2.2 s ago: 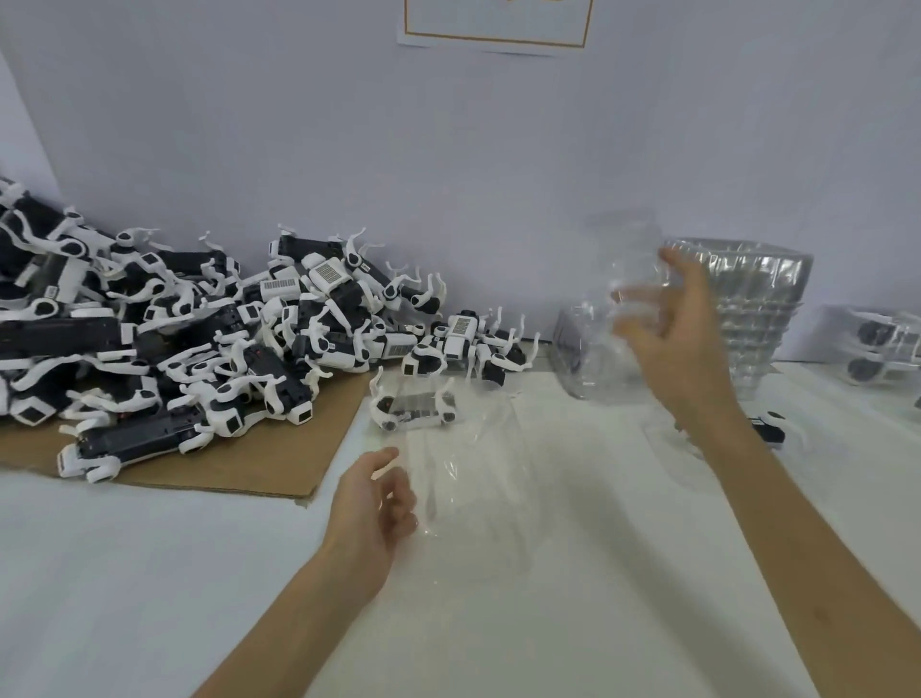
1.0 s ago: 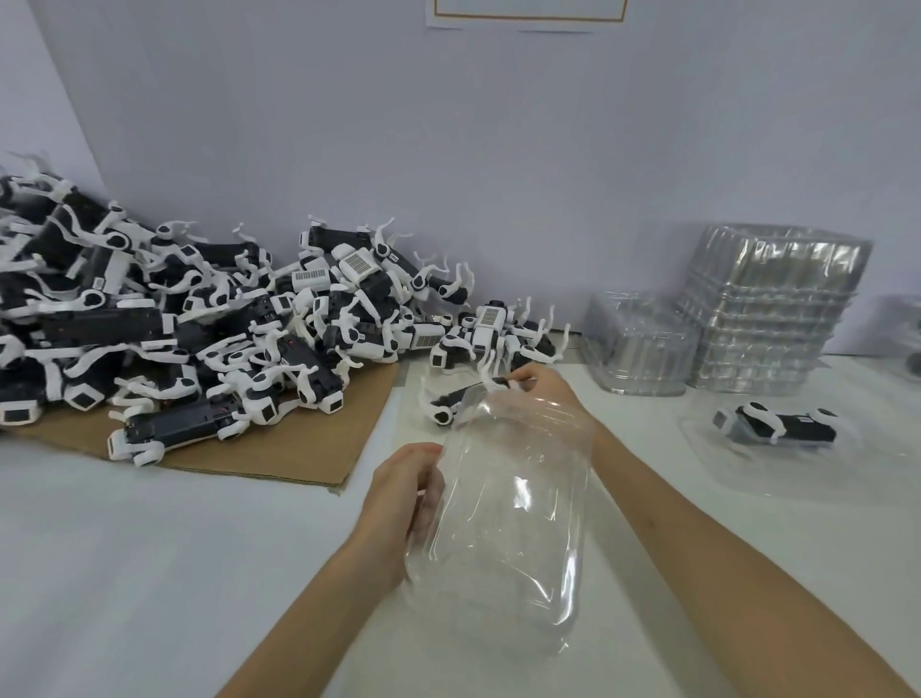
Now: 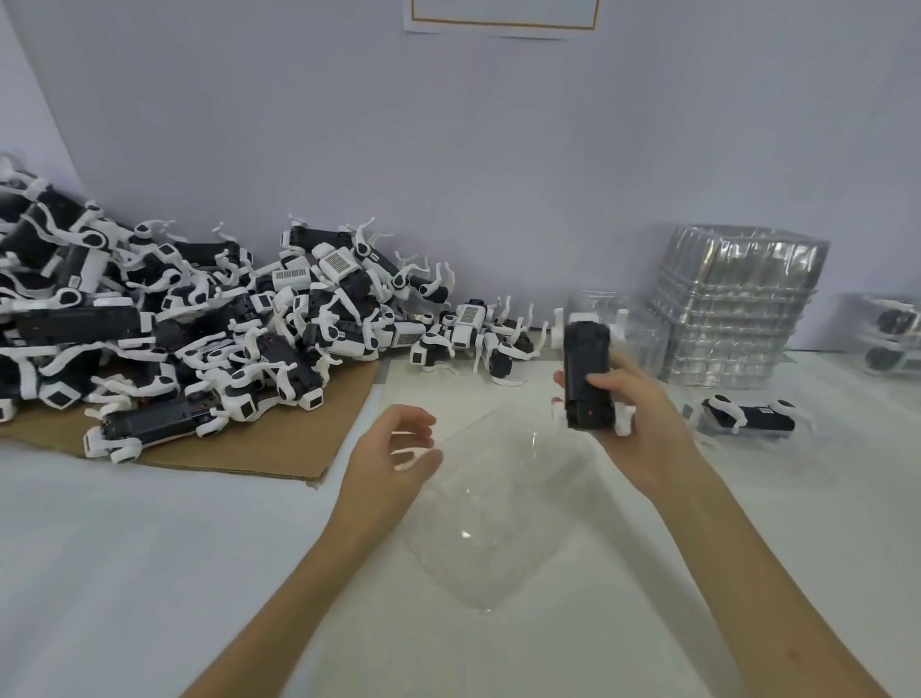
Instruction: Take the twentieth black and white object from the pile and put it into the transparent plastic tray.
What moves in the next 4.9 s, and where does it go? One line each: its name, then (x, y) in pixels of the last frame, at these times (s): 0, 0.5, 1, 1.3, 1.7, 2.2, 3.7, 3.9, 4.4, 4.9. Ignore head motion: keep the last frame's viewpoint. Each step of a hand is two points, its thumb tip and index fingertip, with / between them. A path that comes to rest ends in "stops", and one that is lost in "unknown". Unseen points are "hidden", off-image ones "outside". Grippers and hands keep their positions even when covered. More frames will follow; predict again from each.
black and white robot dog: (589, 374) (502, 416) (493, 487) (497, 474) (497, 451) (490, 427) (480, 423) stops
clear plastic tray: (497, 504) (497, 504) (497, 504) (489, 506) (494, 477) (488, 432) (482, 432) stops
left hand: (440, 452)/(435, 425) (425, 444)/(423, 431) (424, 443)/(431, 437) (453, 455)/(432, 437) (422, 442)/(423, 400) (444, 423)/(419, 408) (460, 456)/(413, 397) (452, 457)/(408, 395) (456, 445)/(391, 394) (452, 451)/(388, 395)
right hand: (585, 385)/(574, 349) (516, 437)/(503, 388) (517, 476)/(474, 460) (513, 455)/(489, 439) (544, 404)/(526, 414) (541, 411)/(552, 366) (528, 412)/(545, 382) stops

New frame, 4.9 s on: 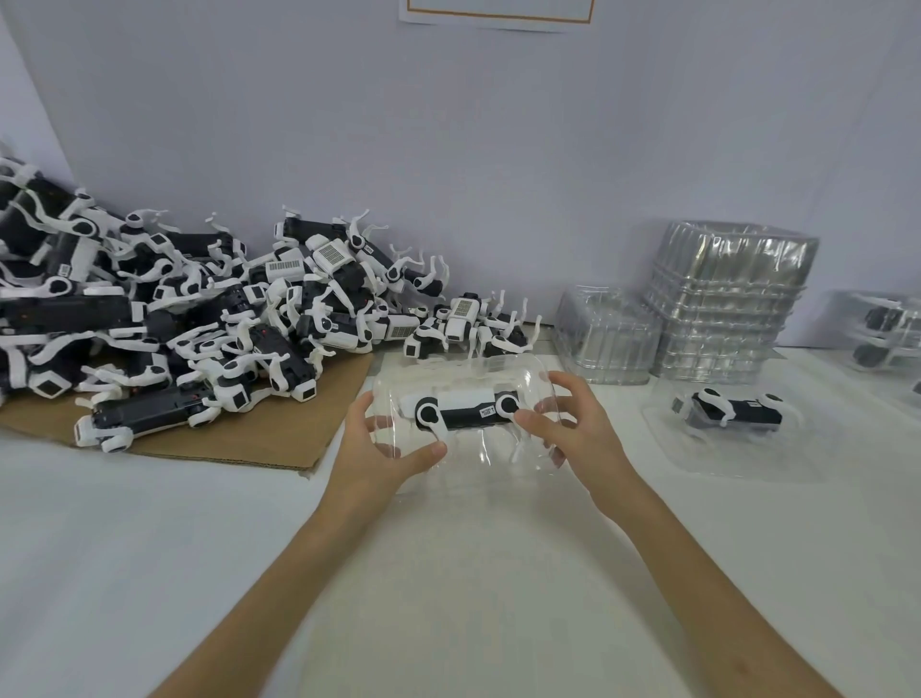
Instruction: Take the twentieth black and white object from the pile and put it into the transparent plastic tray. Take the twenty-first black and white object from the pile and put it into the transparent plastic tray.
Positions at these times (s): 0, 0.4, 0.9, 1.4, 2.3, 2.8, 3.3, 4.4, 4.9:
black and white robot dog: (466, 412) (504, 415) (530, 410) (740, 403) (774, 403) stops
clear plastic tray: (466, 420) (495, 443) (535, 433) (738, 429) (763, 422) stops
clear plastic tray: hidden hidden hidden hidden hidden (586, 325) (609, 230) (445, 407) (433, 567)
left hand: (443, 441)/(381, 386) (429, 414)/(421, 395) (421, 424)/(444, 412) (427, 427)/(445, 414) (434, 435)/(455, 429) (434, 437)/(457, 438) (434, 436)/(455, 436) (393, 402)/(372, 394) (427, 401)/(453, 444)
right hand: (517, 408)/(540, 372) (554, 392)/(565, 392) (473, 451)/(453, 409) (688, 416)/(672, 398) (606, 330)/(602, 328) (585, 353)/(594, 329) (596, 267)/(610, 229) (545, 450)/(510, 399) (562, 406)/(534, 386)

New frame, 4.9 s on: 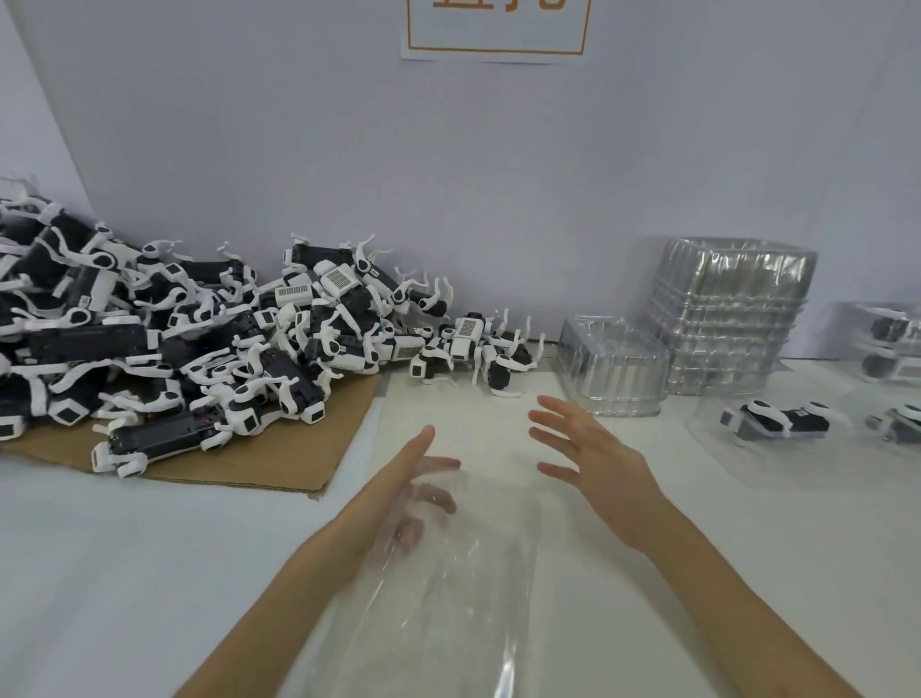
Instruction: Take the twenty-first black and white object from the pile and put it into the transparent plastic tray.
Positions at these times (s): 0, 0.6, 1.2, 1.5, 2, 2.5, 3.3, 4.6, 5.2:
black and white robot dog: (505, 360) (505, 360) (505, 360) (500, 358) (537, 355) (603, 351) (548, 379) (491, 459) (500, 469)
clear plastic tray: (439, 590) (495, 443) (456, 470) (456, 470) (456, 470) (456, 470) (456, 470) (489, 516) (513, 518)
left hand: (433, 422)/(459, 464) (395, 418)/(401, 419) (415, 452)/(396, 398) (402, 455)/(412, 414) (442, 465)/(446, 440) (426, 484)/(449, 455) (427, 459)/(449, 431) (418, 466)/(445, 425) (427, 467)/(449, 428)
right hand: (566, 425)/(538, 405) (564, 424)/(562, 419) (537, 378)/(532, 355) (480, 383)/(497, 363) (567, 338)/(567, 350) (621, 361)/(577, 374) (559, 402)/(537, 387) (496, 449)/(495, 437) (510, 444)/(507, 465)

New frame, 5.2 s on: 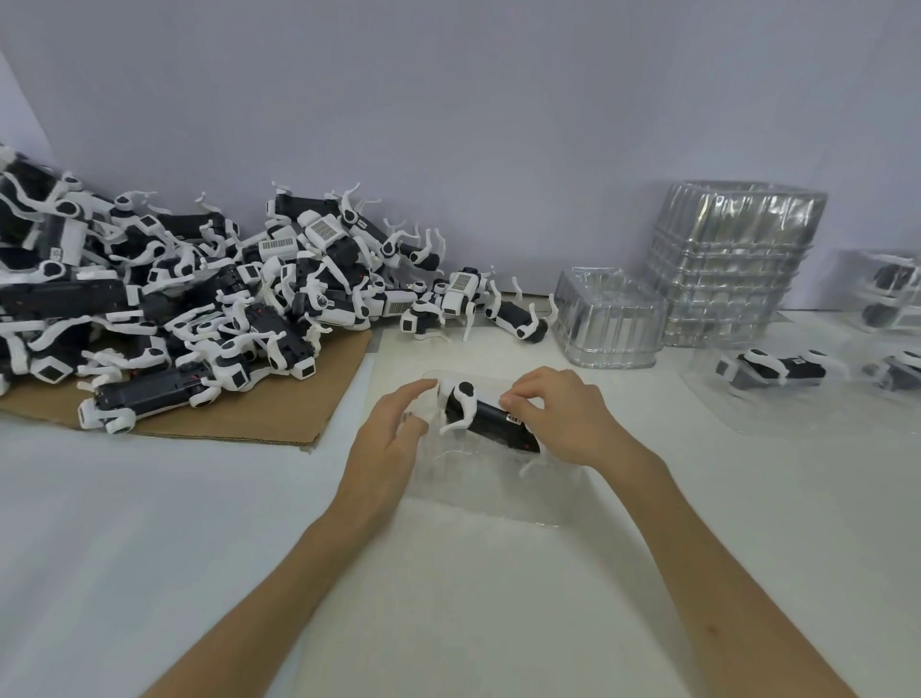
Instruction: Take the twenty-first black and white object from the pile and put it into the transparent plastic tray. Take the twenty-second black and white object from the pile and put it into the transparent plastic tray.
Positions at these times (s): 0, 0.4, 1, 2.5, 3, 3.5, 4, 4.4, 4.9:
black and white robot dog: (492, 419) (490, 414) (492, 420) (465, 395) (464, 393) (554, 394) (631, 388) (726, 369) (712, 370)
clear plastic tray: (497, 453) (494, 452) (482, 454) (458, 401) (462, 404) (554, 418) (623, 412) (719, 395) (704, 392)
left hand: (418, 417)/(440, 379) (418, 419)/(443, 377) (418, 419)/(415, 365) (414, 375)/(397, 364) (445, 408)/(384, 357) (469, 454)/(476, 421) (477, 466)/(481, 419) (474, 467)/(484, 430) (482, 476)/(493, 433)
right hand: (502, 394)/(499, 414) (493, 420)/(472, 364) (507, 402)/(484, 376) (506, 406)/(519, 330) (501, 391)/(506, 337) (599, 373)/(600, 328) (547, 404)/(526, 391) (666, 403)/(630, 377) (460, 326)/(442, 278)

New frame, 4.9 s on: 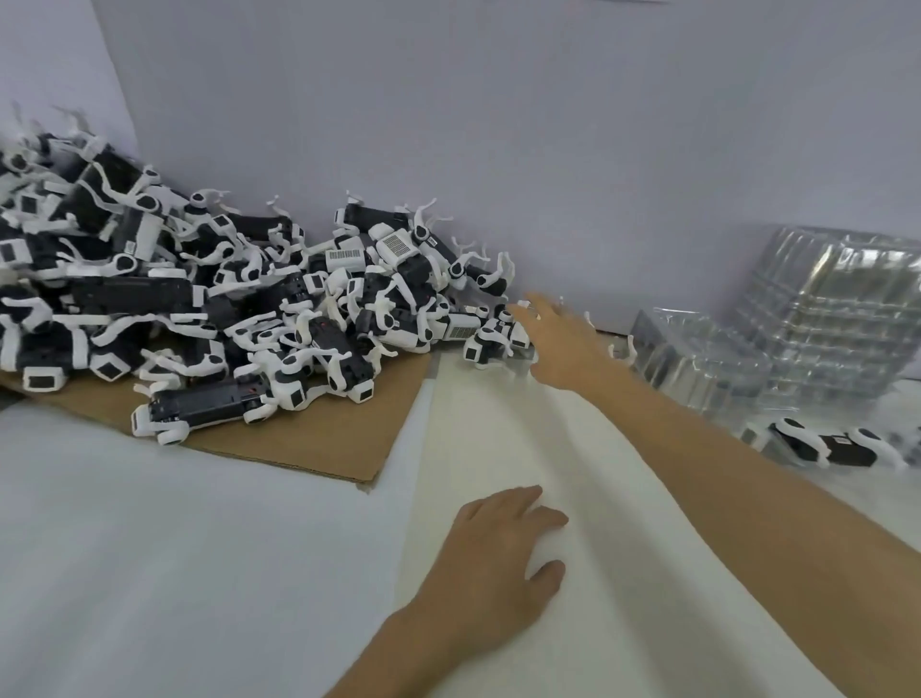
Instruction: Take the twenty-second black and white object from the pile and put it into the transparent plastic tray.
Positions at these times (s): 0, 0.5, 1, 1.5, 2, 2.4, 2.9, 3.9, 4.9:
black and white robot dog: (521, 325) (563, 313) (626, 470) (608, 515) (632, 532) (662, 531) stops
short stack of clear trays: (698, 367) (698, 367) (698, 367) (688, 369) (700, 341) (614, 281) (478, 377) (499, 392) (517, 451)
left hand: (565, 550)/(576, 497) (582, 673)/(562, 592) (531, 504)/(525, 451) (540, 514)/(574, 482) (533, 522)/(598, 490) (552, 455)/(542, 432) (494, 427)/(486, 388) (471, 443)/(478, 406) (492, 443)/(475, 471)
right hand: (531, 362)/(516, 308) (570, 333)/(570, 304) (633, 510)/(648, 468) (665, 343)/(685, 326) (735, 313)/(735, 299) (700, 276)/(717, 246) (541, 433)/(554, 361) (568, 429)/(558, 413) (678, 360)/(687, 393)

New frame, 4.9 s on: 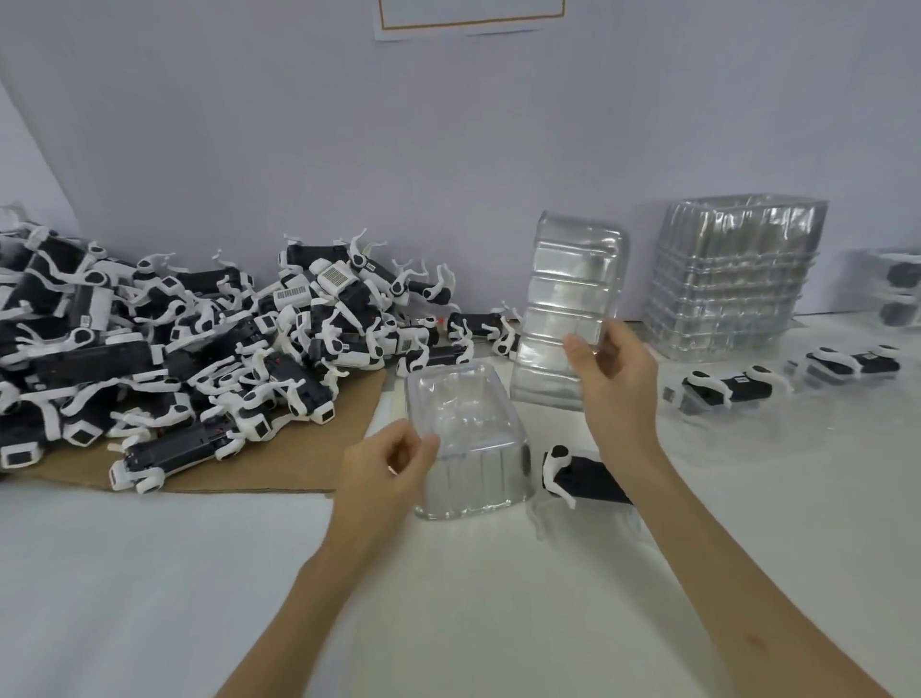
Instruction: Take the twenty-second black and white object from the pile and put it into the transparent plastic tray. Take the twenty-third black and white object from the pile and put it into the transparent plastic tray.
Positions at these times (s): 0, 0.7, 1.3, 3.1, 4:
short stack of clear trays: (465, 439) (428, 410) (394, 395) (416, 388) (434, 403)
thin stack of clear trays: (570, 312) (532, 363) (501, 299) (754, 188) (754, 188)
left hand: (431, 434)/(419, 461) (410, 411)/(417, 414) (372, 403)/(390, 398) (398, 425)/(420, 411) (410, 411)/(438, 390)
right hand: (567, 334)/(583, 360) (469, 397)/(459, 372) (516, 304)/(533, 327) (581, 184)/(568, 164) (464, 403)/(479, 386)

